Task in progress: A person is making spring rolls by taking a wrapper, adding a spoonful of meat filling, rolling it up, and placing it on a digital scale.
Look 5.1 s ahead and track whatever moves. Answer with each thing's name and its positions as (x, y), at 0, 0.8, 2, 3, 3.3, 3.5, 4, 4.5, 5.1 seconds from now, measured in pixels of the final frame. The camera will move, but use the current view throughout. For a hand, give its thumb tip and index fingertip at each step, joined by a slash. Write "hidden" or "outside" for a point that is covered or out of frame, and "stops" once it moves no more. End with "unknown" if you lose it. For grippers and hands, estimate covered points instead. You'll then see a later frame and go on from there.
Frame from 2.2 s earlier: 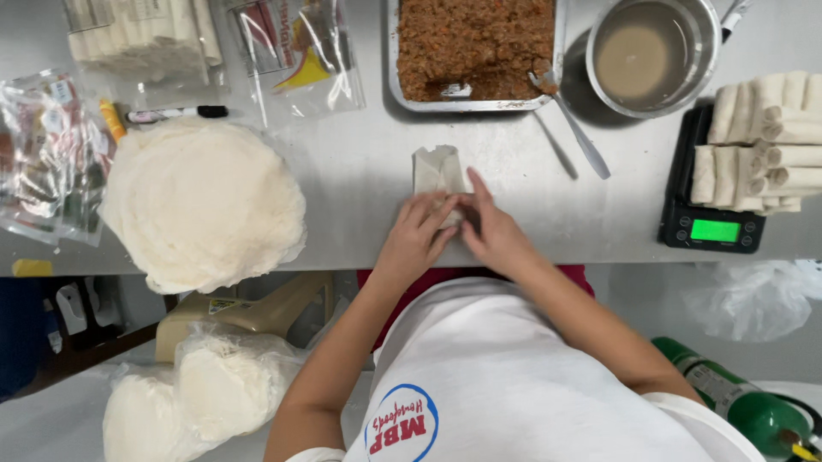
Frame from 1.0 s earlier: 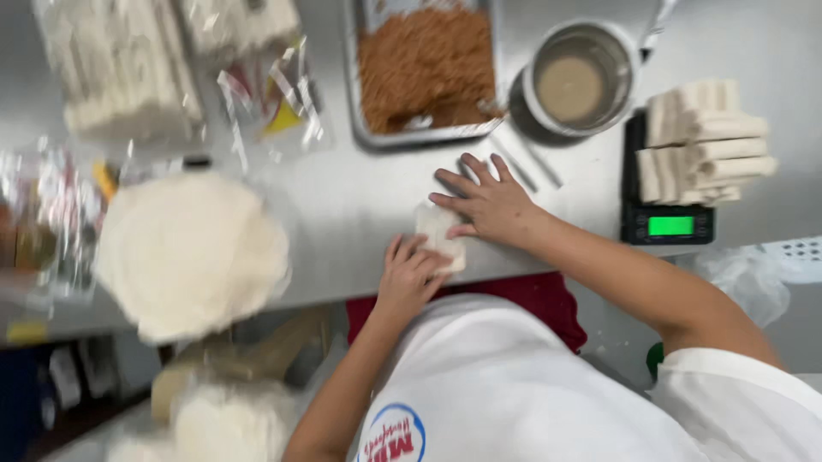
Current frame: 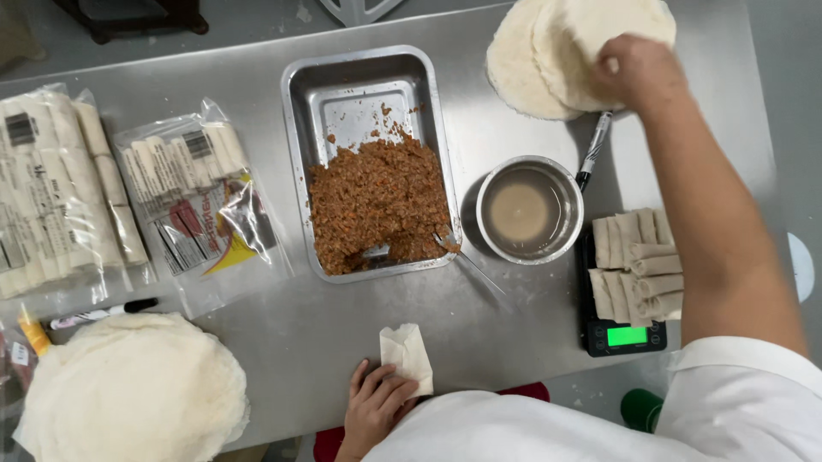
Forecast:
spring roll: (406, 359) (406, 361) (412, 364) (406, 361) (405, 362) (403, 364) (406, 348) (459, 409) (682, 300)
bunch of round wrappers: (597, 49) (557, 48) hidden (124, 429) stops
left hand: (415, 393)/(414, 388) (416, 392)/(413, 389) (422, 402)/(419, 389) (410, 398)/(402, 389) (403, 391)/(393, 377) (402, 375)/(394, 363) (394, 356)/(396, 348) (410, 400)/(411, 380) (403, 394)/(408, 385)
right hand: (598, 72)/(602, 69) (573, 38)/(579, 42) unknown

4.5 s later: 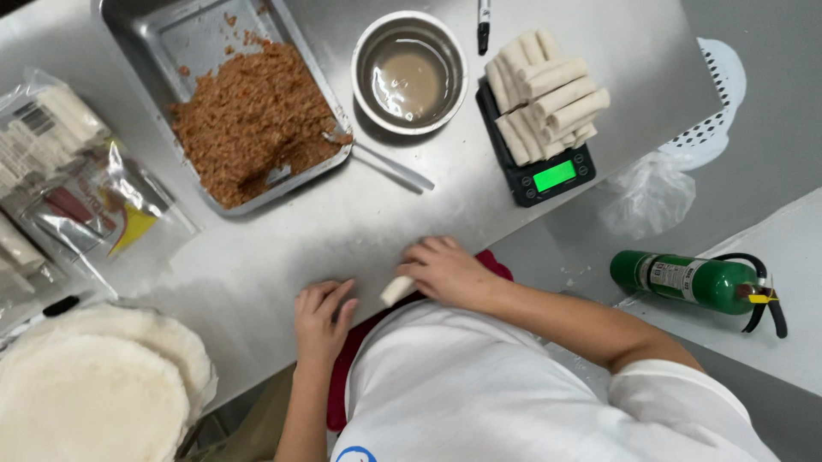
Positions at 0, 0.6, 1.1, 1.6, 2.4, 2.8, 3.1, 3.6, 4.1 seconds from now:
spring roll: (399, 289) (565, 105) hidden hidden hidden hidden hidden hidden hidden
bunch of round wrappers: (84, 404) (84, 404) (97, 398) (198, 356) (332, 254) (334, 260) (340, 261) (362, 263) (366, 255)
left hand: (358, 300)/(354, 283) (347, 296)/(348, 286) (234, 372)/(209, 372) (64, 440)/(76, 430) (360, 297)/(349, 293) (314, 277)/(314, 282) (348, 261)/(346, 256) (323, 254)/(314, 249) (238, 285)/(235, 295)
right hand: (412, 278)/(400, 271) (616, 99)/(582, 88) (439, 275)/(421, 274) (380, 302)/(356, 294) (387, 265)/(376, 237) (394, 293)/(377, 254) (376, 263)/(380, 240) (383, 245)/(376, 228) (382, 228)/(391, 209)

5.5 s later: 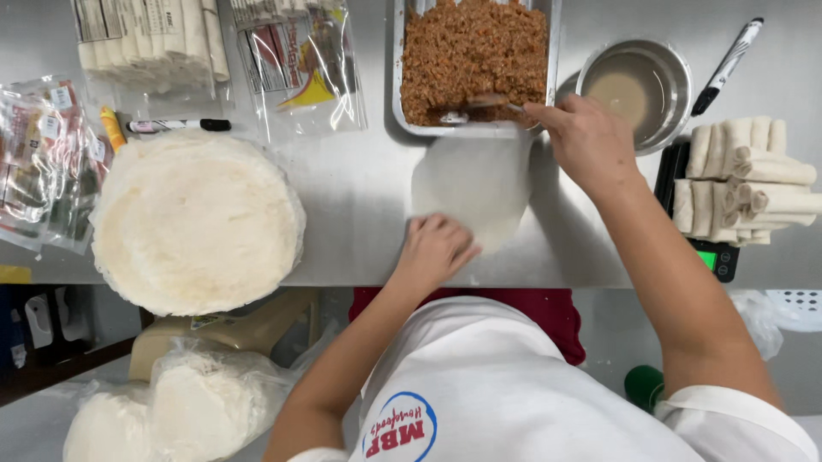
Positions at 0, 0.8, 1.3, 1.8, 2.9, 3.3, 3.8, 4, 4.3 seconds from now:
spring roll wrapper: (471, 189) (436, 244) (438, 247) (434, 246) (430, 228) (438, 227) (449, 220) (439, 221) (436, 219)
metal fork: (520, 110) (499, 231) (474, 280) (497, 212) (557, 143) stops
left hand: (476, 255)/(466, 246) (402, 294)/(408, 286) (425, 294)/(423, 291) (424, 287)/(420, 285) (402, 255)/(399, 248) (393, 253)/(403, 246) (442, 251)/(454, 236) (448, 260)/(453, 229) (431, 250)/(446, 239)
right hand: (553, 125)/(534, 118) (544, 247)/(516, 238) (513, 289)/(497, 282) (537, 233)/(512, 212) (442, 257)/(437, 246) (420, 254)/(408, 238) (469, 257)/(468, 250) (453, 261)/(458, 218) (627, 175)/(607, 132)

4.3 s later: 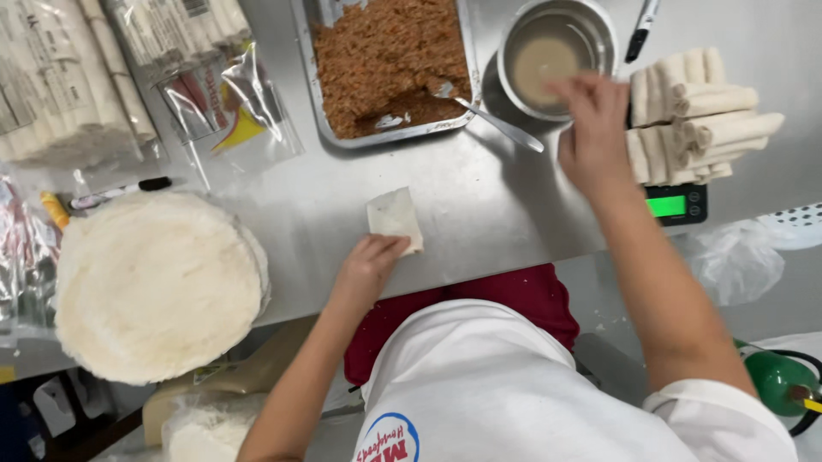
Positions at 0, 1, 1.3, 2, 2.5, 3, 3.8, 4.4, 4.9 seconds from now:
spring roll wrapper: (394, 221) (430, 246) (428, 242) (426, 231) (423, 227) (709, 146) hidden hidden hidden
bunch of round wrappers: (157, 290) (157, 290) (157, 290) (157, 290) (157, 290) (157, 290) (157, 287) (419, 270) (422, 217)
left hand: (397, 252)/(408, 239) (436, 274)/(432, 256) (427, 264)/(420, 255) (413, 240)/(410, 230) (417, 236)/(411, 230) (429, 264)/(428, 261) (285, 300)/(265, 294) (283, 256)/(306, 261) (454, 290)/(441, 269)
right hand: (569, 135)/(538, 96) (443, 284)/(437, 247) (438, 270)/(434, 252) (439, 235)/(438, 225) (434, 234)/(428, 222) (731, 163)/(720, 136) (461, 281)/(445, 279) (468, 229)/(434, 228) (475, 228)/(474, 215)

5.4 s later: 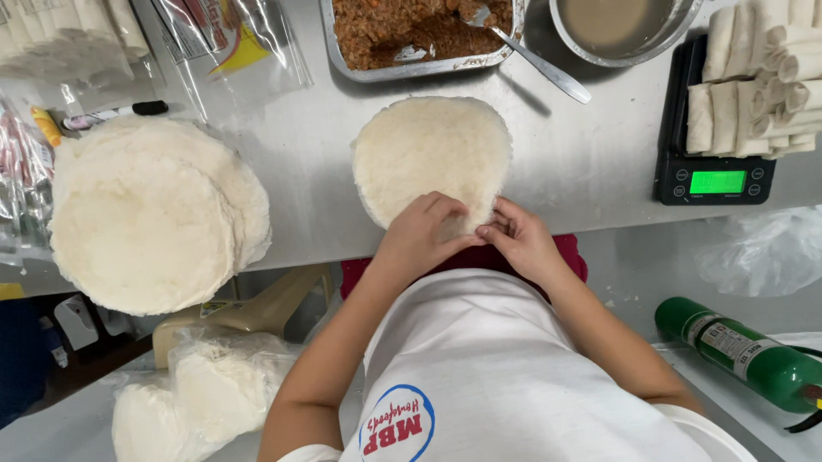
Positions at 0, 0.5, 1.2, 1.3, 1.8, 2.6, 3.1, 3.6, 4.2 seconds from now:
bunch of round wrappers: (432, 167) (442, 155) (464, 153) (465, 148) (464, 159) (478, 171) (484, 186) (527, 214) hidden
spring roll wrapper: hidden hidden hidden hidden hidden hidden (428, 180) (352, 193) (375, 218)
metal fork: (532, 59) (532, 59) (532, 59) (532, 59) (532, 59) (532, 59) (532, 59) (532, 59) (512, 28)
left hand: (472, 233)/(464, 213) (436, 230)/(433, 221) (483, 150)/(488, 137) (494, 179)/(494, 174) (477, 187)/(473, 178) (470, 151)/(464, 140) (400, 158)/(399, 149) (302, 194)/(307, 196) (391, 210)/(370, 184)
right hand: (486, 229)/(482, 202) (486, 227)/(490, 189) (536, 193)/(522, 169) (510, 227)/(513, 191) (513, 232)/(522, 178) (528, 166)/(524, 140) (539, 160)/(534, 151) (554, 197)/(542, 165) (505, 69)/(497, 46)

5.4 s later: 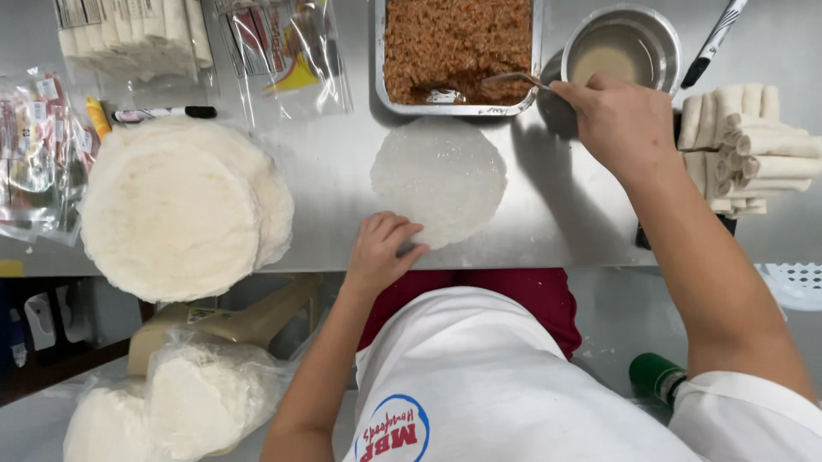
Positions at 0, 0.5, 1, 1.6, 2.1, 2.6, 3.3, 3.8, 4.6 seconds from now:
spring roll wrapper: (438, 181) (440, 188) (437, 190) (434, 186) (433, 187) (439, 185) (439, 180) (440, 179) (448, 230)
metal fork: (537, 83) (468, 213) (556, 121) (555, 103) stops
left hand: (424, 243)/(417, 229) (436, 244)/(428, 240) (433, 242)/(428, 236) (420, 225)/(424, 225) (415, 226)/(411, 218) (400, 217)/(407, 216) (428, 211)/(436, 173) (442, 217)/(448, 203) (455, 263)/(459, 249)
right hand: (579, 103)/(550, 89) (496, 231)/(476, 216) (584, 143)/(552, 127) (455, 226)/(430, 209) (453, 223)/(451, 215) (418, 218)/(407, 190) (442, 217)/(441, 197) (635, 149)/(624, 104) (457, 240)/(439, 187)

